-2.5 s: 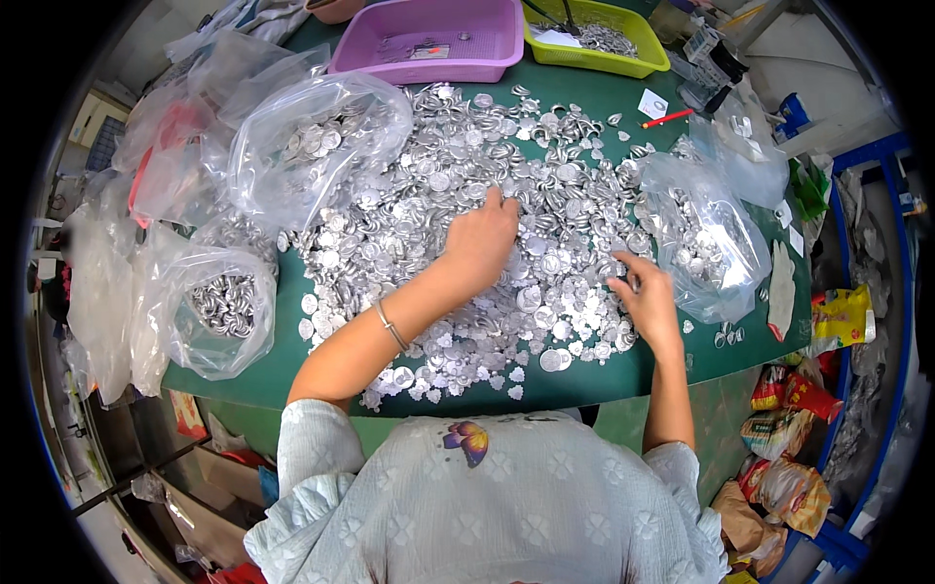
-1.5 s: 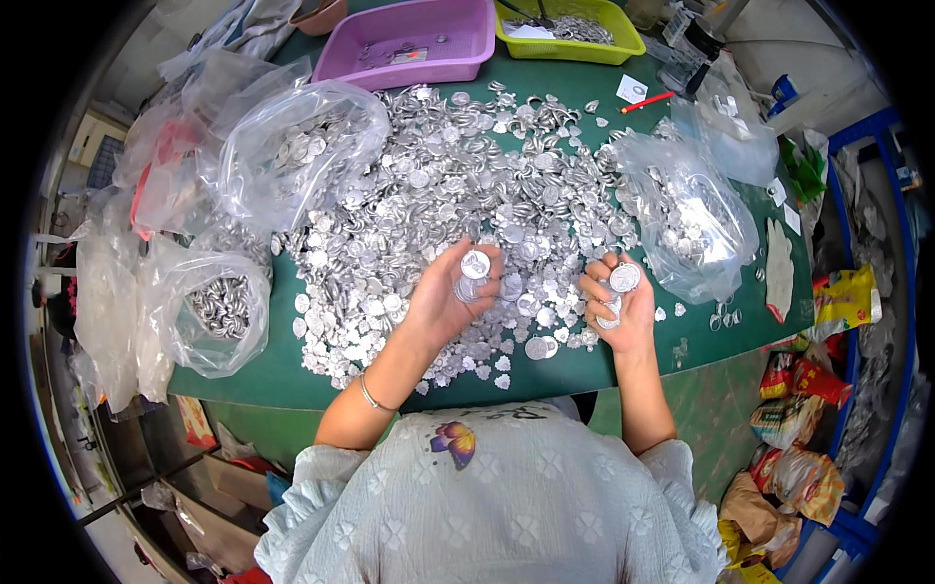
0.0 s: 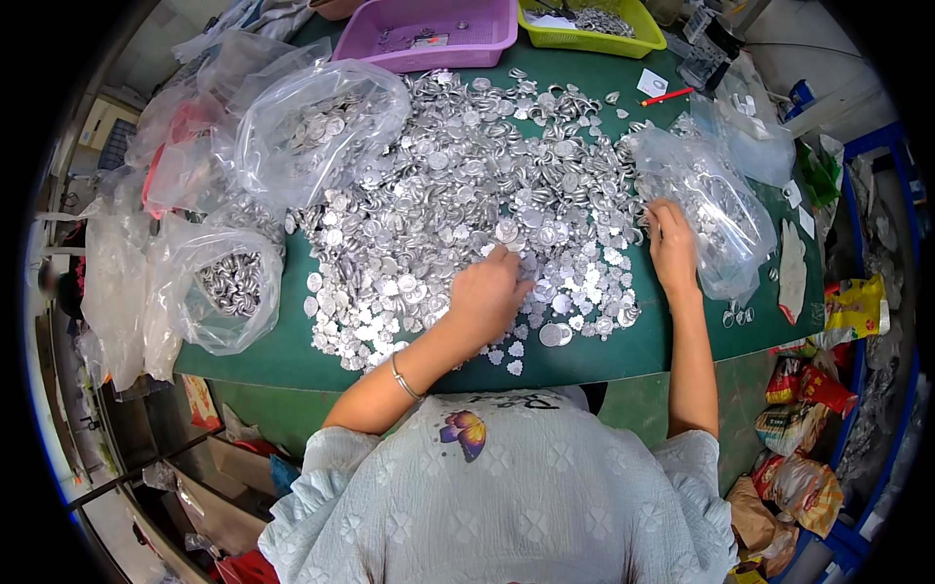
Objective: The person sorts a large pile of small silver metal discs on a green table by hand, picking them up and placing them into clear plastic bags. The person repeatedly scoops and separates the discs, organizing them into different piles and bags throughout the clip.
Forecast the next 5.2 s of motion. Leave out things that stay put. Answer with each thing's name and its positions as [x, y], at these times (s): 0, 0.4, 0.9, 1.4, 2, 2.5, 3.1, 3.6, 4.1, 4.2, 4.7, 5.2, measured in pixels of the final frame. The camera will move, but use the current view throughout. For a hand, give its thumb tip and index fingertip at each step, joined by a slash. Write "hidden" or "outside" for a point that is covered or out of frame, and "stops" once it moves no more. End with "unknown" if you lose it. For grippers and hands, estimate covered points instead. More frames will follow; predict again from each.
handful of round silver discs: hidden [476, 271] hidden hidden [484, 299] [503, 306] [525, 313] [554, 304] [532, 293] [512, 285] [343, 188] [319, 125]
handful of round silver discs: hidden [623, 269] [630, 288] [615, 300] [596, 314] [598, 310] [601, 305] [567, 304] hidden hidden hidden hidden
left hand: [528, 285]/[513, 268] [485, 250]/[493, 266] [531, 279]/[529, 257] [530, 291]/[519, 270] [495, 280]/[505, 274] [541, 308]/[540, 281] [540, 270]/[546, 304] [541, 271]/[567, 265] [522, 254]/[543, 252] [492, 251]/[512, 252] [318, 174]/[329, 159] [285, 116]/[295, 108]
right hand: [650, 215]/[651, 207] [632, 232]/[618, 236] [615, 281]/[610, 275] [588, 314]/[604, 305] [572, 317]/[569, 309] [552, 344]/[560, 327] [615, 288]/[600, 291] [588, 286]/[574, 284] [543, 319]/[536, 288] [551, 308]/[545, 286] [535, 293]/[527, 287] [544, 294]/[538, 289]

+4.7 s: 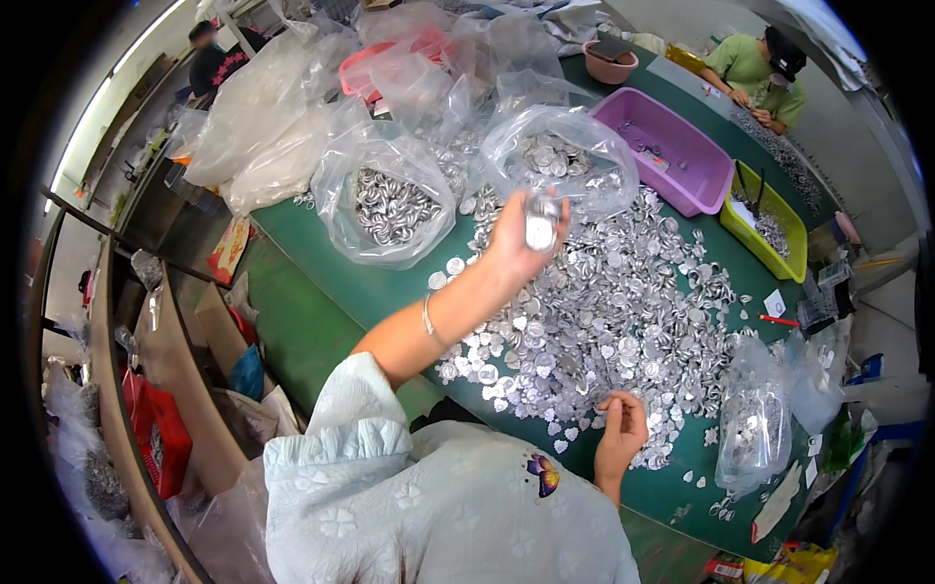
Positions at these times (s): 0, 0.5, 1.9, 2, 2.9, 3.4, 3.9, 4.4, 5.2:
handful of round silver discs: [541, 222] [548, 157] hidden hidden hidden hidden hidden hidden hidden
left hand: [531, 196]/[548, 193] [534, 129]/[538, 128] [564, 385]/[579, 375] [566, 383]/[579, 375] [573, 353]/[571, 371] [588, 365]/[606, 357] [607, 371]/[638, 344] [564, 399]/[597, 396] [589, 324]/[617, 319]
right hand: [615, 401]/[611, 394] [617, 406]/[615, 400] [617, 415]/[631, 404] [634, 414]/[638, 406] [630, 428]/[644, 411] [618, 387]/[644, 357] [616, 382]/[649, 353] [588, 422]/[601, 405] [675, 375]/[671, 371]

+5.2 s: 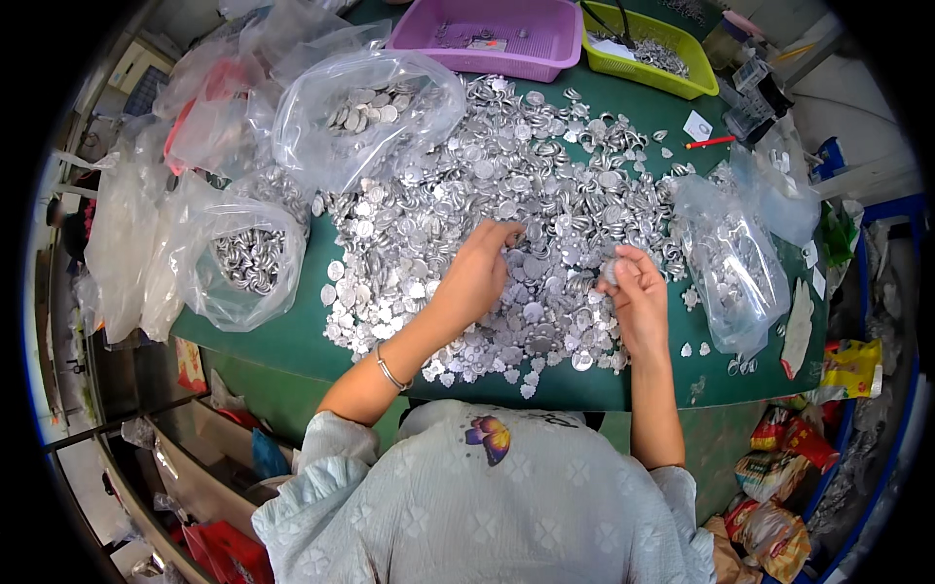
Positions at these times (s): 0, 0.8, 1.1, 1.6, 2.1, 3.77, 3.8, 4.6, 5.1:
few round silver discs: [612, 272] [648, 232] [575, 274] [568, 291] [569, 298] hidden hidden hidden hidden
round silver disc: hidden hidden hidden hidden hidden [539, 320] [534, 323] [529, 345] [543, 335]
left hand: [492, 251]/[520, 231] [528, 263]/[537, 253] [558, 283]/[562, 259] [561, 293]/[568, 267] [557, 294]/[570, 274] [527, 319]/[538, 300] [522, 324]/[533, 304] [520, 348]/[533, 331] [534, 343]/[543, 317]
right hand: [617, 259]/[611, 256] [629, 226]/[637, 222] [578, 270]/[575, 263] [568, 291]/[571, 282] [573, 296]/[571, 288] outside outside outside [487, 537]/[487, 512]

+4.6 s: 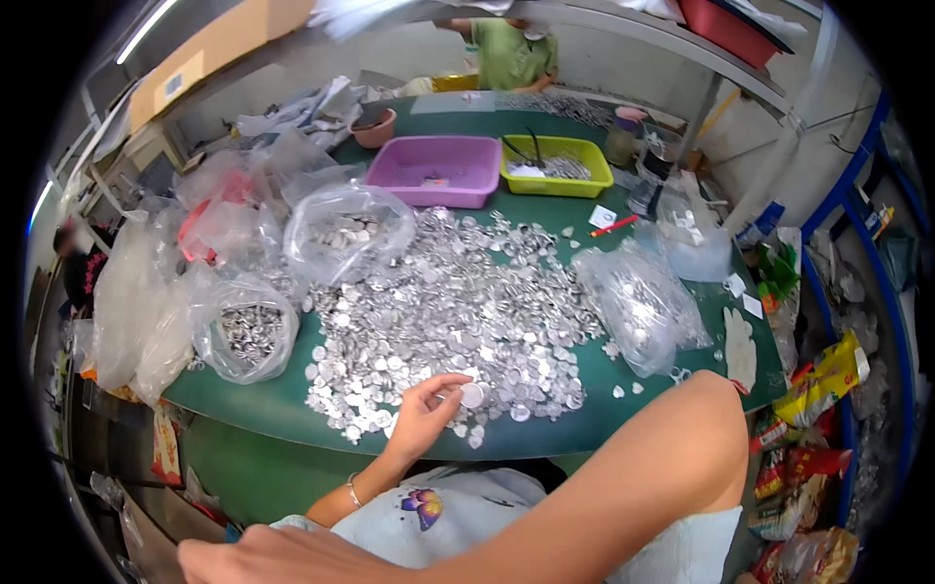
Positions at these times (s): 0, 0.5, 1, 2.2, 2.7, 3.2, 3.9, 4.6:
few round silver discs: hidden hidden [520, 382] [539, 396] [532, 391] [523, 397] stops
round silver disc: [470, 394] [480, 384] [490, 373] hidden hidden hidden hidden hidden
silver ring: hidden hidden [459, 383] [477, 350] [484, 346] [471, 336] [348, 317] [362, 312]
left hand: [463, 396]/[473, 384] [472, 386]/[478, 368] [483, 383]/[488, 359] [473, 350]/[485, 333] [474, 346]/[484, 337] [462, 342]/[471, 330] [348, 324]/[347, 314] [357, 321]/[357, 312]
right hand: outside [413, 458]/[415, 439] [520, 369]/[507, 367] [533, 374]/[522, 377] [528, 373]/[516, 365] [519, 372]/[504, 374] [520, 368]/[510, 383] [514, 374]/[503, 384]

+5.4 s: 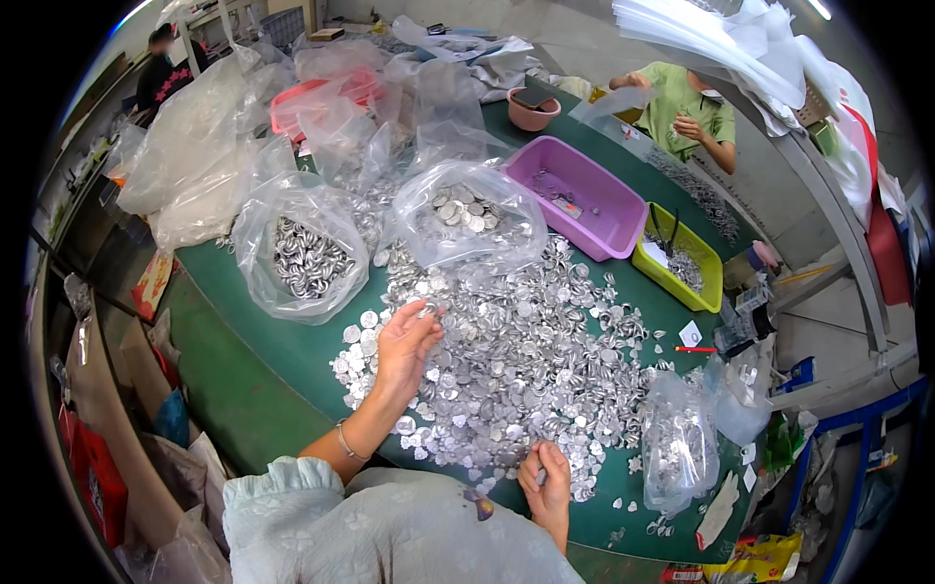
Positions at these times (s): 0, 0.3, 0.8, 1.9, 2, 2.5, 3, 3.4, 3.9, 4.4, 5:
few round silver discs: [541, 474] [540, 473] [540, 475] [542, 475] [542, 474] [541, 474] [567, 460] [577, 477] [604, 462] [483, 403] hidden
silver ring: [430, 308] [430, 309] [439, 313] [450, 322] hidden hidden hidden hidden hidden hidden hidden
left hand: [428, 317]/[426, 302] [429, 317]/[429, 305] [438, 322]/[436, 305] [441, 328]/[444, 314] [397, 303]/[405, 297] [418, 308]/[424, 295] [473, 371]/[483, 361] [468, 369]/[478, 360] [478, 383]/[484, 375] [491, 376]/[503, 374] [457, 193]/[459, 177]
right hand: [546, 445]/[534, 449] [546, 446]/[534, 448] [548, 446]/[536, 450] [551, 443]/[538, 448] [552, 443]/[538, 447] [549, 444]/[538, 446] [591, 461]/[577, 430] [604, 459]/[598, 448] [616, 443]/[607, 447] [525, 440]/[529, 421] [464, 449]/[510, 416]

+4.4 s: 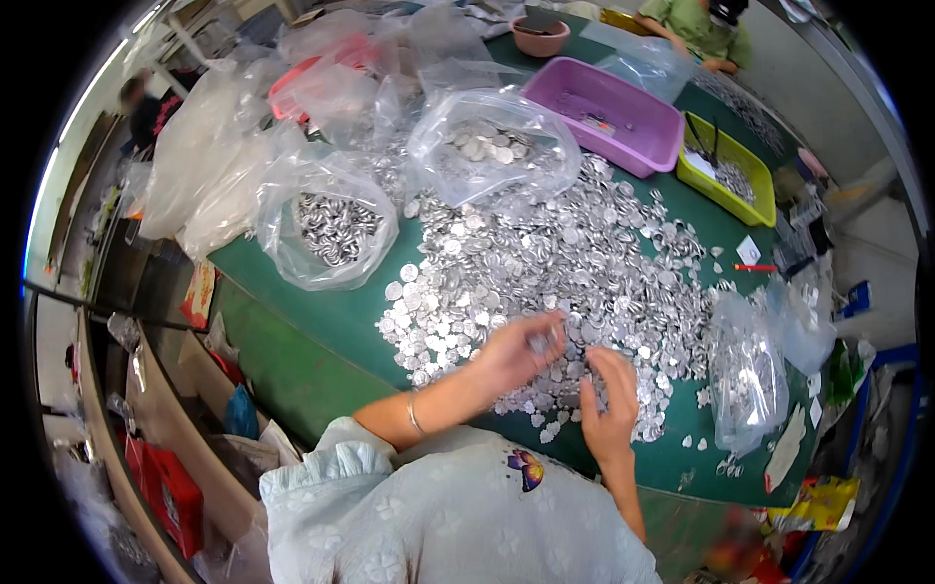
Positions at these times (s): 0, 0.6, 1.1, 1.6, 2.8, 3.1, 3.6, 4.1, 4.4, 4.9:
left hand: [545, 312]/[558, 308] [477, 127]/[477, 112] [558, 312]/[583, 273] [594, 284]/[602, 245] [604, 306]/[620, 254] [599, 309]/[618, 258] [595, 313]/[620, 265] [591, 315]/[624, 268] [591, 320]/[624, 269] [589, 326]/[625, 288]
right hand: [588, 379]/[591, 358] [527, 395]/[571, 353] [566, 385]/[599, 360] [619, 326]/[656, 297] [618, 292]/[654, 266] [634, 278]/[657, 271] [635, 278]/[654, 273] [634, 272]/[641, 273] [628, 271]/[632, 272] [621, 291]/[622, 288]

